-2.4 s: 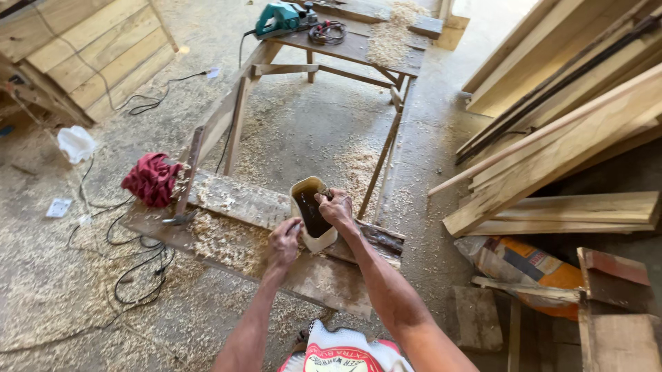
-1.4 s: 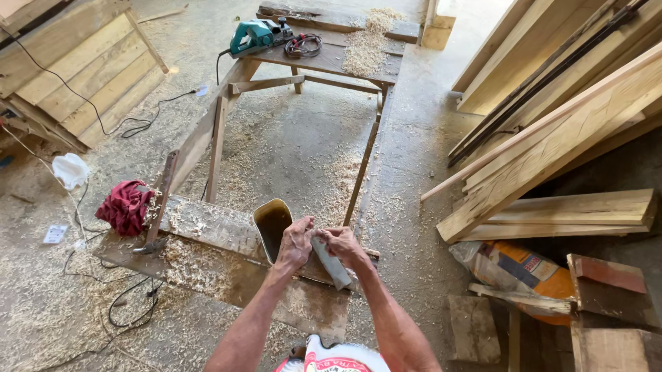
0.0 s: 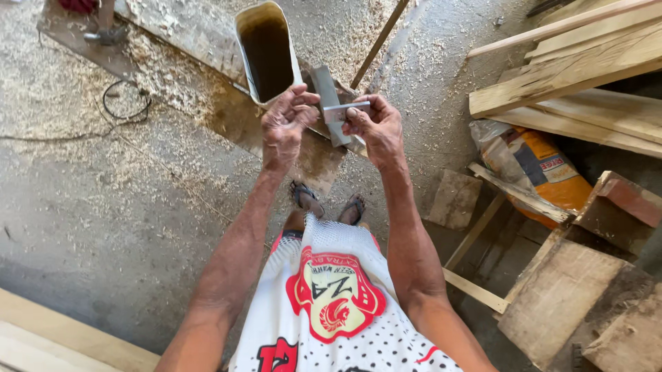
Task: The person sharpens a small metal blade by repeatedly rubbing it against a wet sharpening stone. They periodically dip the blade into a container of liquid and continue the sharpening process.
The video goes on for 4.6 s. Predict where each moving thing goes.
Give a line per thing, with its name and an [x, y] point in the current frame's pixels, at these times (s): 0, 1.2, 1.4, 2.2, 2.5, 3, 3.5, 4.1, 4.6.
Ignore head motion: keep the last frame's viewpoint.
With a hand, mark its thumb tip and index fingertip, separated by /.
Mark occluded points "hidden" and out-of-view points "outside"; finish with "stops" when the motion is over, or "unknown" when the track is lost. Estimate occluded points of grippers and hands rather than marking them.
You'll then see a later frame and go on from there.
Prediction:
small metal blade: [346, 107] [333, 76] [335, 95] [341, 118] [340, 119] [339, 119] hidden hidden [338, 125]
left hand: [312, 111]/[304, 87] [329, 120]/[318, 107] [328, 117]/[318, 104] [325, 122]/[317, 111] [326, 120]/[318, 109] [324, 115]/[318, 100] [329, 119]/[321, 102] [327, 119]/[319, 112] [325, 121]/[317, 110]
right hand: [352, 111]/[354, 103] [336, 90]/[333, 69] [339, 93]/[329, 84] [337, 106]/[326, 96] [340, 95]/[333, 88] [339, 110]/[326, 91] [341, 96]/[332, 83] [338, 107]/[328, 95] [338, 120]/[329, 107]

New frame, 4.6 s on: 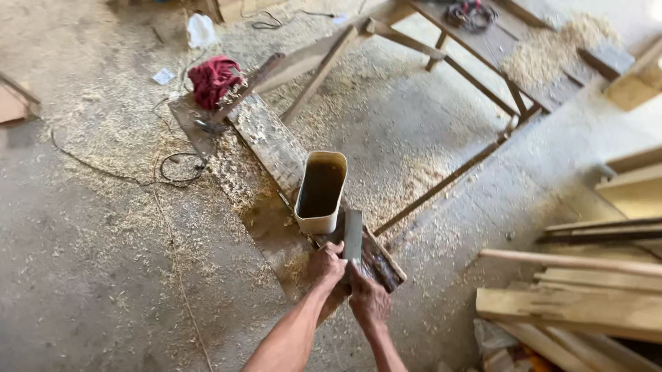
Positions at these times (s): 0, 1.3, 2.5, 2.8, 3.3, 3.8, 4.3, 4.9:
small metal blade: [355, 262] [360, 211] [356, 248] [355, 258] [358, 250] [362, 242] [365, 235] [360, 231]
right hand: [357, 258]/[353, 244] [362, 230]/[357, 220] [359, 232]/[356, 221] [359, 259]/[355, 244] [363, 233]/[359, 220] [367, 227]/[363, 213] [364, 248]/[362, 235] [365, 240]/[359, 229]

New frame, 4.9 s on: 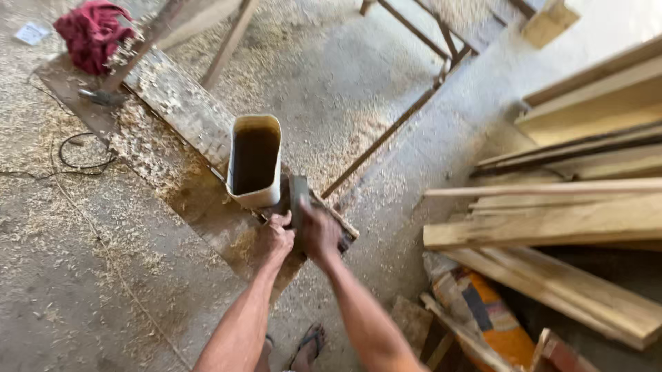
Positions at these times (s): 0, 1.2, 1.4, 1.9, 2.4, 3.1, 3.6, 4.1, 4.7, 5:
small metal blade: [303, 199] [306, 211] [298, 172] [311, 223] [309, 226] [304, 207] [313, 233] [313, 137] hidden hidden
left hand: [296, 229]/[289, 218] [295, 228]/[290, 217] [295, 222]/[289, 214] [297, 222]/[291, 213] [297, 223]/[291, 214] [295, 225]/[291, 220] [300, 229]/[293, 223] [295, 226]/[288, 221] [277, 247]/[279, 229] [184, 253]/[185, 245]
right hand: [309, 208]/[302, 197] [310, 218]/[303, 204] [309, 199]/[302, 190] [310, 221]/[305, 211] [309, 220]/[304, 210] [309, 214]/[301, 202] [313, 229]/[306, 218] [306, 153]/[305, 145] [251, 160]/[256, 158] [253, 172]/[254, 169]

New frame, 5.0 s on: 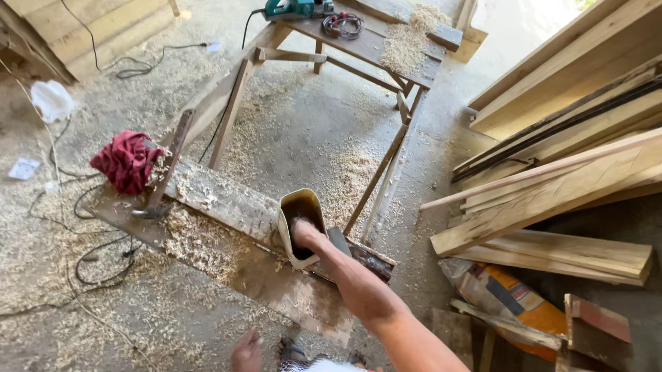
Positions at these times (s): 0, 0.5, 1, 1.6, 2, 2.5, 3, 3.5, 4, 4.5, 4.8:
small metal blade: hidden hidden hidden [327, 224] [352, 240] [361, 246] [291, 292] [284, 319] [370, 291] [383, 285] [369, 277]
white cut-open plastic container: [301, 227] [301, 227] [301, 227] [301, 231] [305, 234] [282, 229] stops
left hand: [259, 320]/[255, 313] [244, 310]/[242, 302] [260, 249]/[260, 242] [300, 214]/[301, 211] [317, 226]/[320, 223] [356, 252]/[361, 235] [290, 306]/[290, 289] [276, 320]/[273, 304] [358, 293]/[354, 276] [371, 286]/[367, 269] [357, 290]/[354, 272]
right hand: [294, 231]/[292, 228] [292, 226]/[287, 222] [291, 230]/[287, 224] [329, 223]/[329, 217] [357, 238]/[348, 235] [353, 244]/[352, 261] [298, 296]/[296, 298] [290, 323]/[287, 320] [376, 296]/[371, 288] [393, 287]/[389, 280] [374, 281]/[374, 277]

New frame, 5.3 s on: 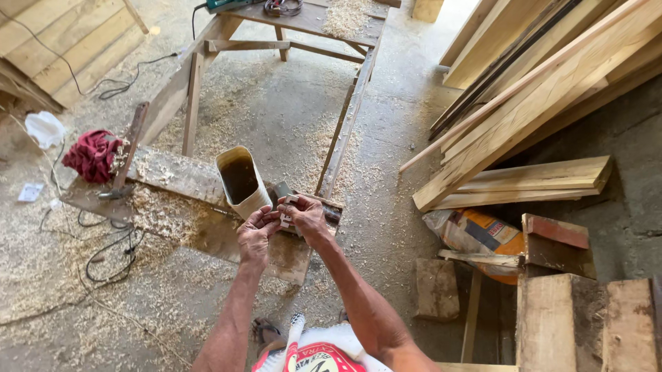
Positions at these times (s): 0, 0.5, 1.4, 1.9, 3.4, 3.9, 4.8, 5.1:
small metal blade: [287, 200] [263, 186] [238, 176] [291, 206] hidden [271, 176] [289, 199] [273, 178]
left hand: [275, 222]/[271, 208] [245, 243]/[240, 234] [249, 275]/[250, 269] [290, 233]/[279, 228] [295, 221]/[285, 213] [295, 227]/[287, 218] stops
right hand: [279, 209]/[279, 204] [260, 198]/[261, 198] [242, 179]/[241, 179] [293, 209]/[288, 199] [290, 196]/[280, 189] [285, 189]/[279, 187] [291, 200]/[283, 194] [287, 193]/[278, 188]

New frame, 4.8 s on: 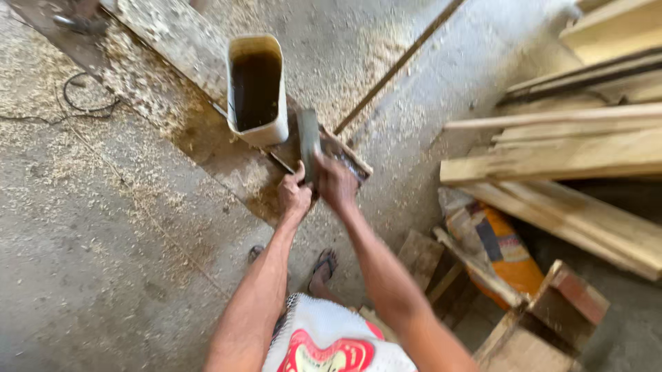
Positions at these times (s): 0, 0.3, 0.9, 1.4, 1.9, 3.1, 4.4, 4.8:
small metal blade: [317, 153] [311, 111] [315, 180] [312, 124] [313, 120] [308, 109] [320, 167] [319, 161]
right hand: [319, 155]/[312, 143] [320, 141]/[312, 129] [319, 168]/[315, 155] [317, 151]/[313, 136] [321, 150]/[313, 139] [320, 143]/[311, 129] [319, 161]/[315, 148] [321, 158]/[314, 144]

